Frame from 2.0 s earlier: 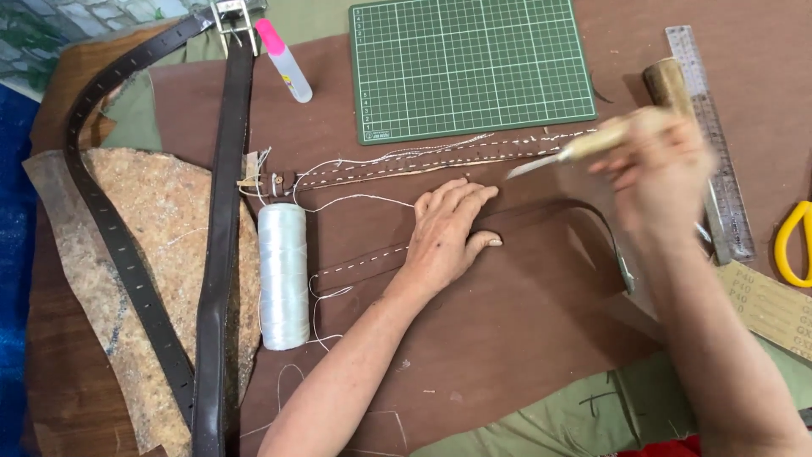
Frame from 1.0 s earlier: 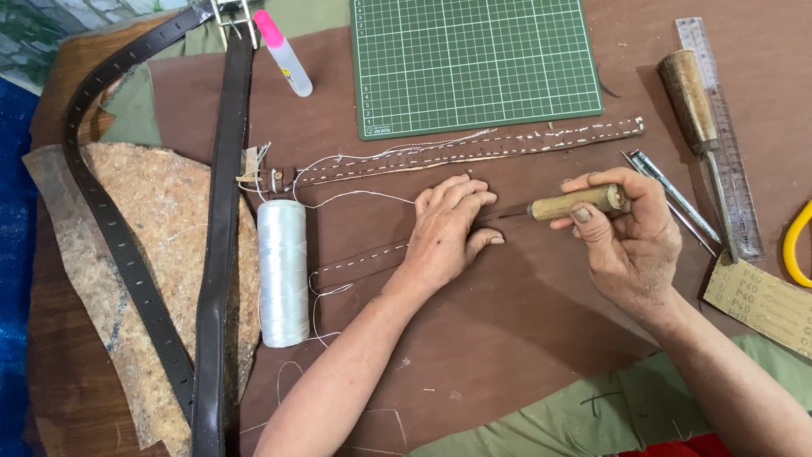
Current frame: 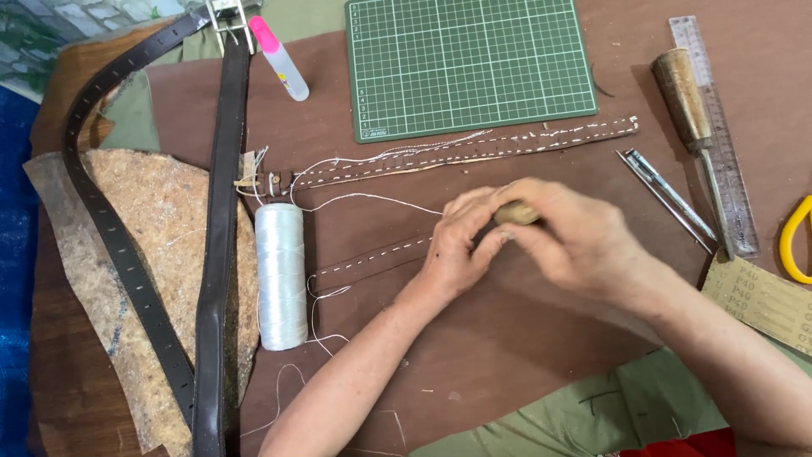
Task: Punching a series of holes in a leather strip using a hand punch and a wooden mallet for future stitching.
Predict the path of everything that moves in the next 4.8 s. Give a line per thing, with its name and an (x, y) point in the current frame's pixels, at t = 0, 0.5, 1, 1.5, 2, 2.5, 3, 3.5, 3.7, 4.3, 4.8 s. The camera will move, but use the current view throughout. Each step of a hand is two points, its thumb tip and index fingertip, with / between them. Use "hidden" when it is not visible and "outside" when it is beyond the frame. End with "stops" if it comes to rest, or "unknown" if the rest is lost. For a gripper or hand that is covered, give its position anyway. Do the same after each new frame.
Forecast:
wooden-handled awl punch: (511, 216) (506, 206) (511, 206) (506, 204) (504, 203) (511, 207) (568, 210) (608, 194) (588, 200) (548, 268) (586, 210)
wooden-handled chisel mallet: (699, 142) (699, 142) (705, 128) (706, 174) (629, 213) (675, 173) stops
partly stitched brown leather strip: (425, 245) (499, 226) (501, 226) (498, 223) (494, 225) (502, 224) (493, 229) (508, 215) (492, 226) (455, 246) (460, 247)
left hand: (510, 231)/(510, 195) (519, 227)/(515, 206) (519, 228)/(510, 223) (513, 224)/(503, 225) (517, 227)/(495, 232) (517, 228)/(513, 212) (493, 237)/(481, 192) (494, 244)/(484, 198) (468, 253)/(466, 222) (409, 277)/(406, 272) (422, 269)/(409, 250)
right hand: (513, 222)/(499, 202) (582, 152)/(594, 117) (671, 124)/(705, 100) (660, 205)/(669, 134) (598, 215)/(608, 159) (615, 172)/(634, 117) (573, 221)/(603, 193) (659, 160)/(663, 193) (630, 172)/(636, 194) (599, 211)/(581, 233) (641, 161)/(627, 191)

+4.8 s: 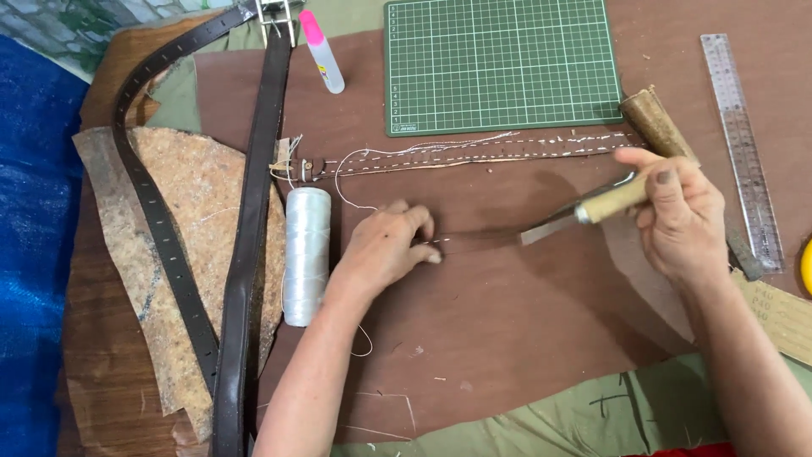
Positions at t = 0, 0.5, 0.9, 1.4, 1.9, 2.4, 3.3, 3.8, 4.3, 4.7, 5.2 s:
wooden-handled awl punch: (601, 207) (612, 235) (619, 203) (539, 234) (535, 229) (535, 228) (532, 226) (497, 218) (502, 225) (500, 221) (501, 218)
wooden-handled chisel mallet: (686, 169) (686, 169) (686, 169) (686, 169) (686, 169) (686, 169) (686, 169) (686, 169) (689, 168) (676, 181) (638, 204)
partly stitched brown leather strip: (476, 236) (483, 237) (486, 241) (481, 250) (481, 246) (482, 246) (481, 245) (469, 244) (522, 239) stops
left hand: (438, 255)/(426, 236) (438, 249)/(442, 239) (440, 252)/(435, 235) (462, 254)/(460, 232) (464, 253)/(461, 234) (465, 253)/(462, 234) (466, 254)/(462, 234) (501, 241)/(499, 179) (509, 243)/(513, 216) stops
right hand: (658, 161)/(643, 190) (614, 187)/(627, 212) (655, 151)/(653, 178) (544, 218)/(566, 219) (538, 211)/(561, 215) (537, 207)/(560, 213) (531, 208)/(558, 210) (487, 233)/(502, 201) (638, 146)/(667, 122) (628, 169)/(655, 119) (564, 240)/(562, 181)

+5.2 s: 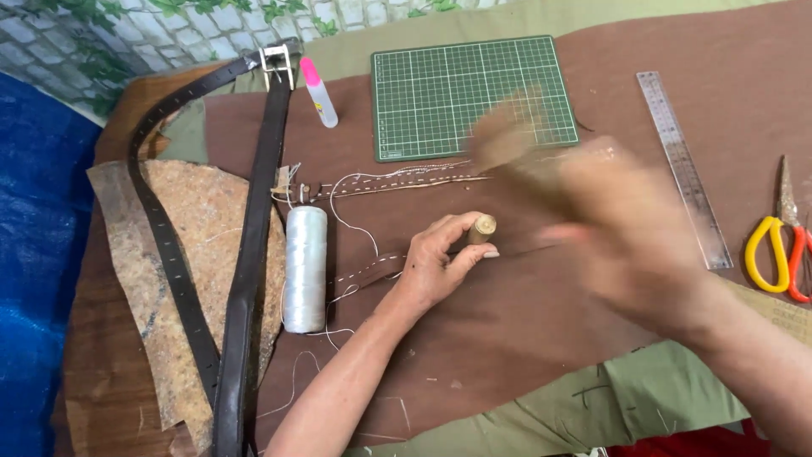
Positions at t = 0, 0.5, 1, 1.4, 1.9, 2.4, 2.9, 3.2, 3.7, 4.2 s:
wooden-handled awl punch: (481, 231) (475, 230) (480, 229) (491, 240) (513, 225) (579, 198) (530, 231) (527, 232) stops
wooden-handled chisel mallet: (590, 209) (601, 200) (643, 180) stops
partly stitched brown leather strip: (499, 245) (495, 245) (498, 245) (473, 258) stops
left hand: (493, 250)/(487, 231) (489, 249)/(485, 228) (494, 250)/(487, 226) (462, 271)/(465, 237) (468, 267)/(468, 250) (468, 266)/(467, 245) (466, 271)/(466, 251) stops
right hand: (533, 242)/(528, 194) (566, 206)/(579, 151) (532, 223)/(517, 171) (487, 253)/(484, 220) (497, 232)/(507, 205) (589, 176)/(596, 173) (522, 226)/(538, 215) (515, 227)/(531, 216) (515, 226)/(530, 215) (509, 228)/(525, 218)

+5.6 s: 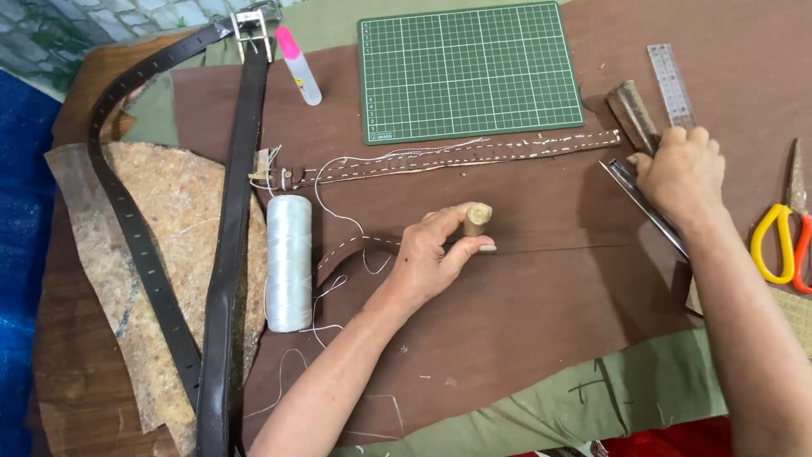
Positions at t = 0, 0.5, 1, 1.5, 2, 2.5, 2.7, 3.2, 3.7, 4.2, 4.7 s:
wooden-handled awl punch: (476, 220) (480, 222) (478, 224) (478, 222) (484, 220) (501, 217) (504, 229) (519, 194) (547, 212) (539, 215) (534, 215)
wooden-handled chisel mallet: (658, 165) (709, 171) (593, 228) (641, 163) stops
left hand: (486, 242)/(485, 219) (489, 242)/(487, 228) (488, 242)/(479, 239) (485, 243)/(487, 220) (456, 254)/(460, 226) (458, 255)/(461, 232) stops
right hand: (634, 154)/(671, 143) (634, 209)/(666, 161) (567, 238)/(562, 171) (584, 175)/(585, 139) (480, 228)/(477, 191) (491, 227)/(494, 199) (501, 245)/(491, 218) (500, 186)/(527, 182) (536, 206)/(546, 198) (523, 215)/(537, 201) (517, 214)/(532, 201)

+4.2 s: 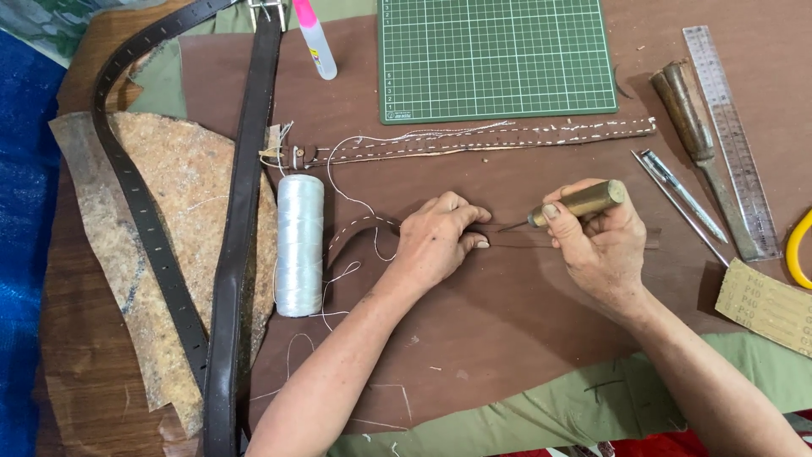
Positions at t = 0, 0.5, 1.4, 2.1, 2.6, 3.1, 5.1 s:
wooden-handled chisel mallet: (703, 155) (703, 155) (703, 155) (703, 155) (703, 155) (703, 155) (621, 233)
left hand: (480, 244)/(483, 222) (480, 243)/(483, 221) (480, 245)/(483, 223) (480, 244)/(483, 221) (480, 244)/(482, 222) (479, 245)/(482, 223) (506, 234)/(503, 217)
right hand: (550, 206)/(566, 192) (543, 204)/(560, 192) (547, 199)/(562, 188) (536, 210)/(554, 194) (539, 204)/(558, 194) (534, 207)/(552, 192) (576, 255)/(585, 184)

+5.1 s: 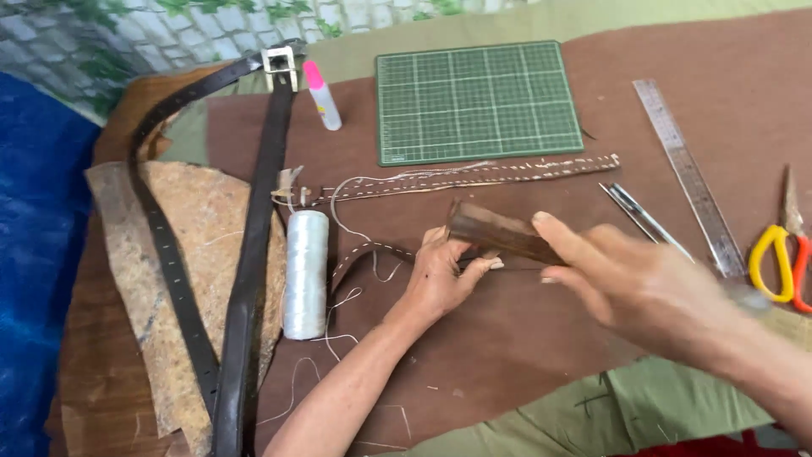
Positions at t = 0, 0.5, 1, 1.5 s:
wooden-handled awl punch: hidden (498, 244) (503, 242) (558, 213)
wooden-handled chisel mallet: (590, 256) (654, 180) (653, 192) (653, 192)
partly stitched brown leather strip: (476, 261) (479, 265) (479, 261) (494, 259)
right hand: (558, 279)/(559, 217) (626, 176)/(644, 155) (519, 260)/(494, 214) (564, 194)/(596, 187)

